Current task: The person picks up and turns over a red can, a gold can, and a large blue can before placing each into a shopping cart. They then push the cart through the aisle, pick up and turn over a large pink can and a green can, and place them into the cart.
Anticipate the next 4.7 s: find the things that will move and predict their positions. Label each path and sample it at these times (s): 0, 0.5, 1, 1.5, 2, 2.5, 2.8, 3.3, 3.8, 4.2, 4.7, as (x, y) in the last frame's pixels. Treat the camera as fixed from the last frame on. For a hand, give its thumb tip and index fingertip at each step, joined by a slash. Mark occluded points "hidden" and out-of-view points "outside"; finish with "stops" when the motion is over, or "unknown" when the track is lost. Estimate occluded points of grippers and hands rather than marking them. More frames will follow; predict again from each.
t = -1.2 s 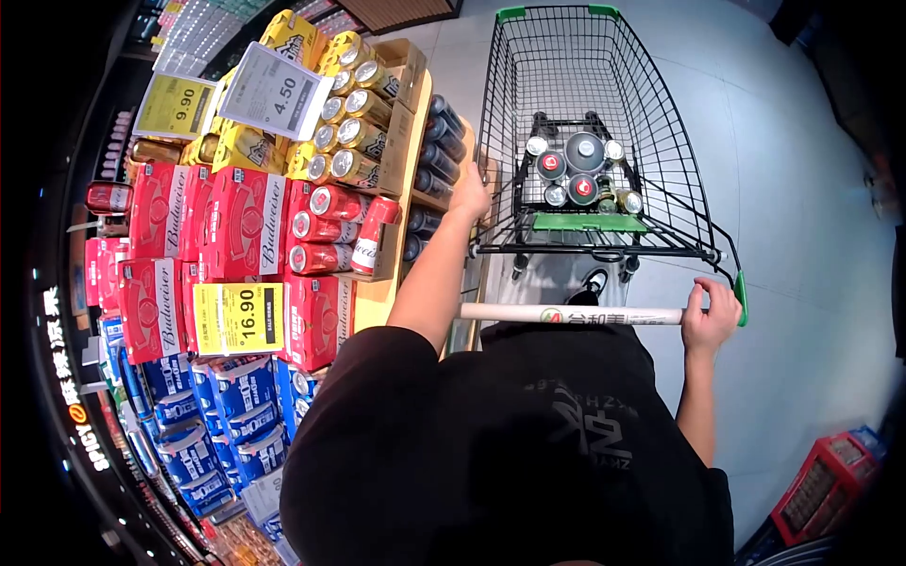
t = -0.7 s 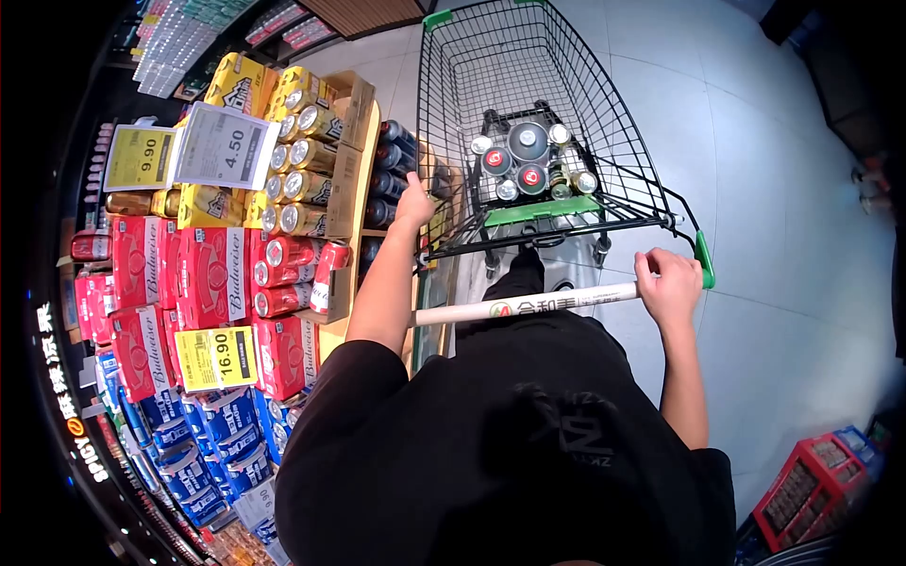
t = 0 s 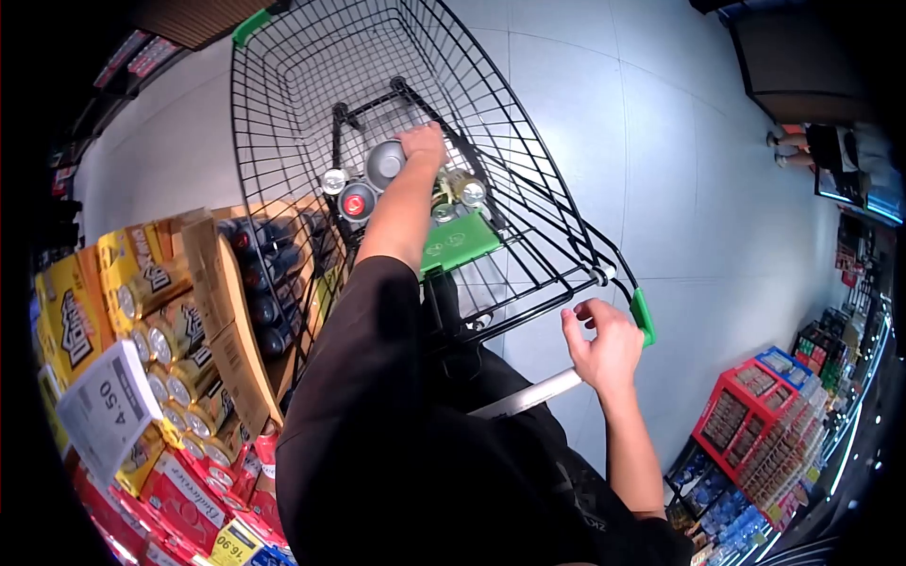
black wire shopping cart with green trim: (411, 177) (375, 132) (362, 109) (347, 72) (347, 72) (347, 72) (347, 72) (347, 72) (347, 72) (347, 72) (355, 62)
gold beer can: (432, 167) (409, 87) (210, 89) (110, 154) hidden (69, 276) (86, 289) (104, 306) (154, 316) (162, 296) (167, 294)
left hand: (446, 157)/(428, 126) (403, 94)/(387, 68) (144, 56)/(137, 47) unknown
right hand: (567, 314)/(583, 318) (557, 242)/(571, 253) (551, 150)/(537, 161) (250, 32)/(182, 166) unknown

